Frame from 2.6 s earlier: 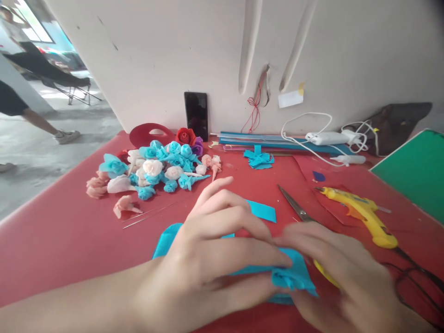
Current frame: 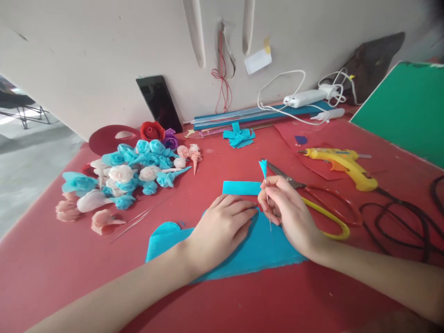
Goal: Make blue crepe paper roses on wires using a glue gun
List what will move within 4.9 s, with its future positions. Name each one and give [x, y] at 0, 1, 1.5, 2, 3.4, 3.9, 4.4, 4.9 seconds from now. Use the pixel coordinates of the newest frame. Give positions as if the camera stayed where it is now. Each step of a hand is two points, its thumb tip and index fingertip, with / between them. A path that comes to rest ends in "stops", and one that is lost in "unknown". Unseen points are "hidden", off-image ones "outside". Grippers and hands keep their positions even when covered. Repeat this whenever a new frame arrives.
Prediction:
blue crepe paper rose on wire: [264, 168] [255, 168] [249, 172] [274, 153] [317, 170] [310, 178] [296, 180] [289, 181]
small blue crepe paper petal: hidden hidden [248, 206] [270, 187] [293, 200] [288, 208] [279, 210] [277, 211]
large folded blue crepe paper sheet: [246, 252] [246, 252] [246, 252] [246, 252] [257, 248] [264, 245] [263, 248] [262, 249]
left hand: [252, 221]/[261, 214] [249, 214]/[255, 214] [242, 200]/[248, 202] [250, 230]/[253, 209] [248, 229]/[245, 224] [256, 243]/[259, 237] [253, 238]/[261, 232] [252, 238]/[263, 231]
right hand: [264, 182]/[258, 190] [258, 182]/[258, 191] [248, 198]/[251, 199] [275, 185]/[274, 187] [298, 195]/[295, 200] [296, 203]/[294, 211] [288, 203]/[292, 217] [285, 202]/[285, 213]

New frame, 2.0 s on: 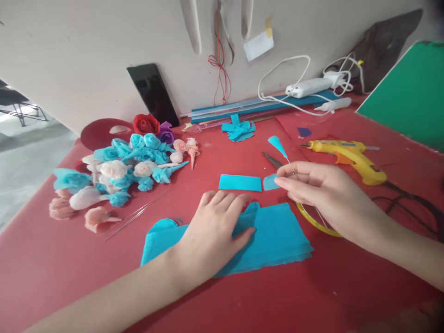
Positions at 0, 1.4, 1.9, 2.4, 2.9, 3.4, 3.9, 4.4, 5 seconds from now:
blue crepe paper rose on wire: [277, 145] [323, 163] [316, 172] [300, 174] [293, 175] [277, 175] [278, 177] [278, 178] [285, 174]
small blue crepe paper petal: [271, 182] [296, 196] [291, 205] [282, 206] [279, 207] [270, 204] [271, 206] [271, 207] [274, 201]
large folded blue crepe paper sheet: [253, 242] [256, 249] [264, 248] [262, 250] stops
left hand: [250, 227]/[253, 205] [248, 226]/[245, 221] [256, 241]/[259, 234] [253, 235]/[261, 229] [252, 236]/[264, 228] [250, 230]/[260, 227] stops
right hand: [277, 180]/[276, 182] [302, 190]/[299, 196] [300, 199]/[298, 207] [292, 199]/[295, 214] [288, 198]/[287, 209] [278, 197]/[280, 208] [279, 199]/[280, 209] [279, 199]/[280, 210] [282, 194]/[284, 206]

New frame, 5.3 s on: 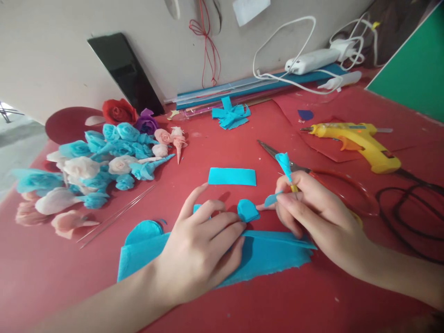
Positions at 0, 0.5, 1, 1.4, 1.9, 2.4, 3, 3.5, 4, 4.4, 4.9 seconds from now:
blue crepe paper rose on wire: [284, 165] [301, 155] [326, 134] [288, 176] [287, 159] [293, 196] hidden [274, 192] [271, 182] [272, 186] [280, 194]
small blue crepe paper petal: [271, 200] [282, 190] [301, 170] [279, 229] [247, 180] [255, 171] hidden hidden hidden hidden hidden
large folded blue crepe paper sheet: [250, 255] [246, 253] [242, 247] stops
left hand: [240, 233]/[249, 229] [231, 222]/[244, 217] [228, 214]/[243, 207] [269, 245]/[268, 224] [241, 183]/[249, 212] unknown
right hand: [282, 192]/[283, 206] [289, 184]/[286, 192] [306, 167]/[307, 176] [288, 218]/[284, 228] [301, 212]/[284, 231] [280, 246]/[280, 287] unknown

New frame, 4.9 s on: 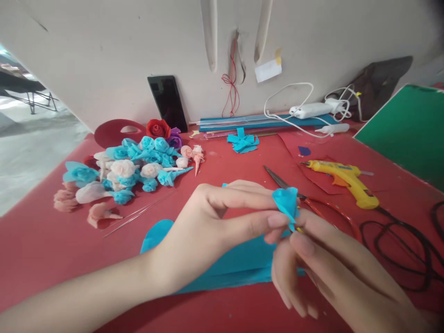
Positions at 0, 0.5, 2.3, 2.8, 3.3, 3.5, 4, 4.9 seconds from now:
blue crepe paper rose on wire: [286, 203] [292, 209] [291, 218] [287, 224] [271, 227] [273, 232] [277, 233] hidden
left hand: [289, 219]/[283, 252] [291, 230]/[313, 232] [297, 238]/[301, 235] [293, 240]/[299, 239] [277, 242]/[301, 211] [283, 249]/[303, 225] [300, 258]/[306, 223] unknown
right hand: [284, 229]/[269, 248] [285, 239]/[284, 285] unknown

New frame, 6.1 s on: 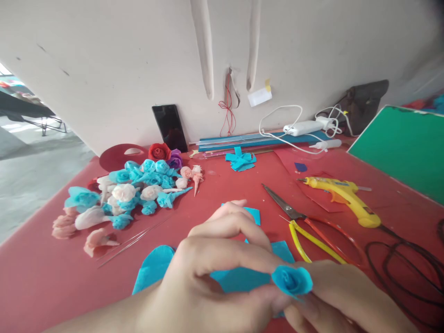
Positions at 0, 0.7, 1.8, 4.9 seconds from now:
blue crepe paper rose on wire: [291, 281] [296, 289] [279, 274] hidden
left hand: [311, 289]/[300, 295] [308, 303]/[319, 307] [295, 293]/[307, 273] unknown
right hand: [291, 303]/[251, 316] [291, 314]/[252, 327] [308, 287]/[288, 312] unknown

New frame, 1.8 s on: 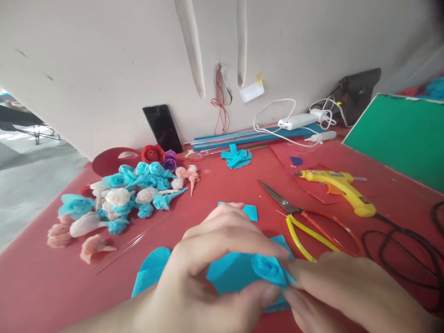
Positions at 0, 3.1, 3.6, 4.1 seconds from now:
blue crepe paper rose on wire: [271, 271] hidden hidden [278, 304]

